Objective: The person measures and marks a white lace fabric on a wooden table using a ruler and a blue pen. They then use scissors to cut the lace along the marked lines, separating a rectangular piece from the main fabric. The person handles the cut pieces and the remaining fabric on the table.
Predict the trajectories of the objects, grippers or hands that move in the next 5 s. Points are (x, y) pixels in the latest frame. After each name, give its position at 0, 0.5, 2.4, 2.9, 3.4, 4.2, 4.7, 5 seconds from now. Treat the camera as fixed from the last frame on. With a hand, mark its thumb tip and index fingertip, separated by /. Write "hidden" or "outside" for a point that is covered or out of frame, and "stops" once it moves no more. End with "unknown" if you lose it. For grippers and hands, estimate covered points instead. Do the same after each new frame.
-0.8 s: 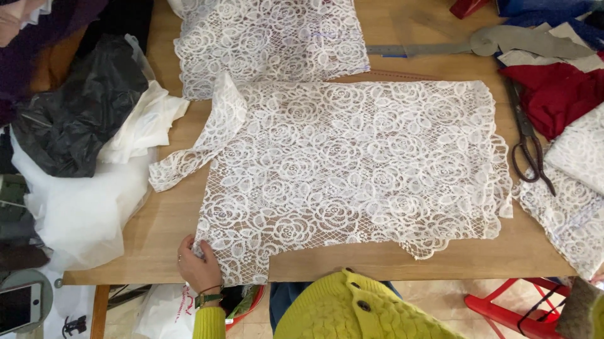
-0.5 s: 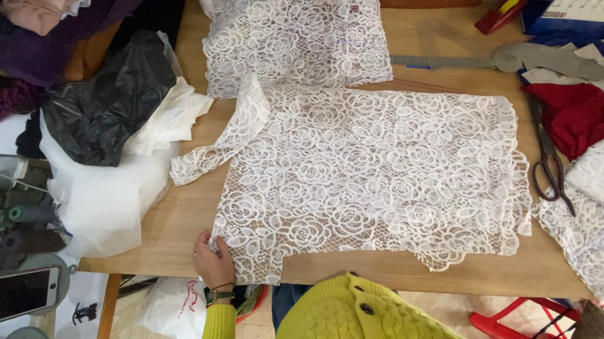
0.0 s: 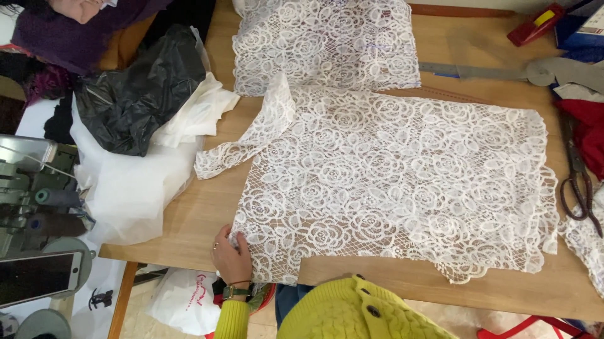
large white lace fabric: (392, 184) (392, 184) (384, 179) (377, 173) (379, 175) (365, 168) (379, 174) (378, 174)
left hand: (238, 233)/(230, 225) (239, 234)/(230, 227) (292, 274)/(274, 264) (247, 285)/(243, 272) (174, 317)/(161, 315) (41, 200)/(15, 164) (244, 115)/(224, 105) (292, 120)/(258, 121)

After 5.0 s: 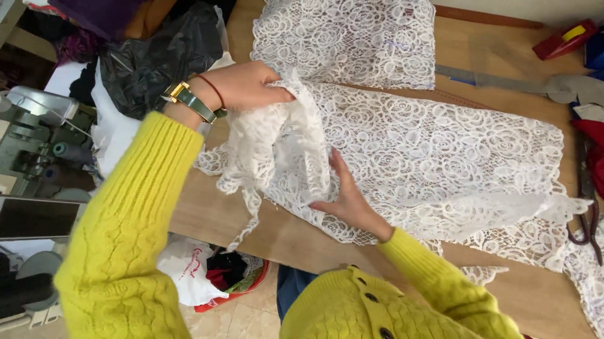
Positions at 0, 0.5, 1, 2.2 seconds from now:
left hand: (291, 96)/(257, 92) (308, 149)/(319, 121) (322, 133)/(318, 139) (274, 149)/(256, 146)
right hand: (316, 201)/(339, 148) (372, 154)/(363, 156) (372, 162)/(378, 149) (403, 156)/(401, 158)

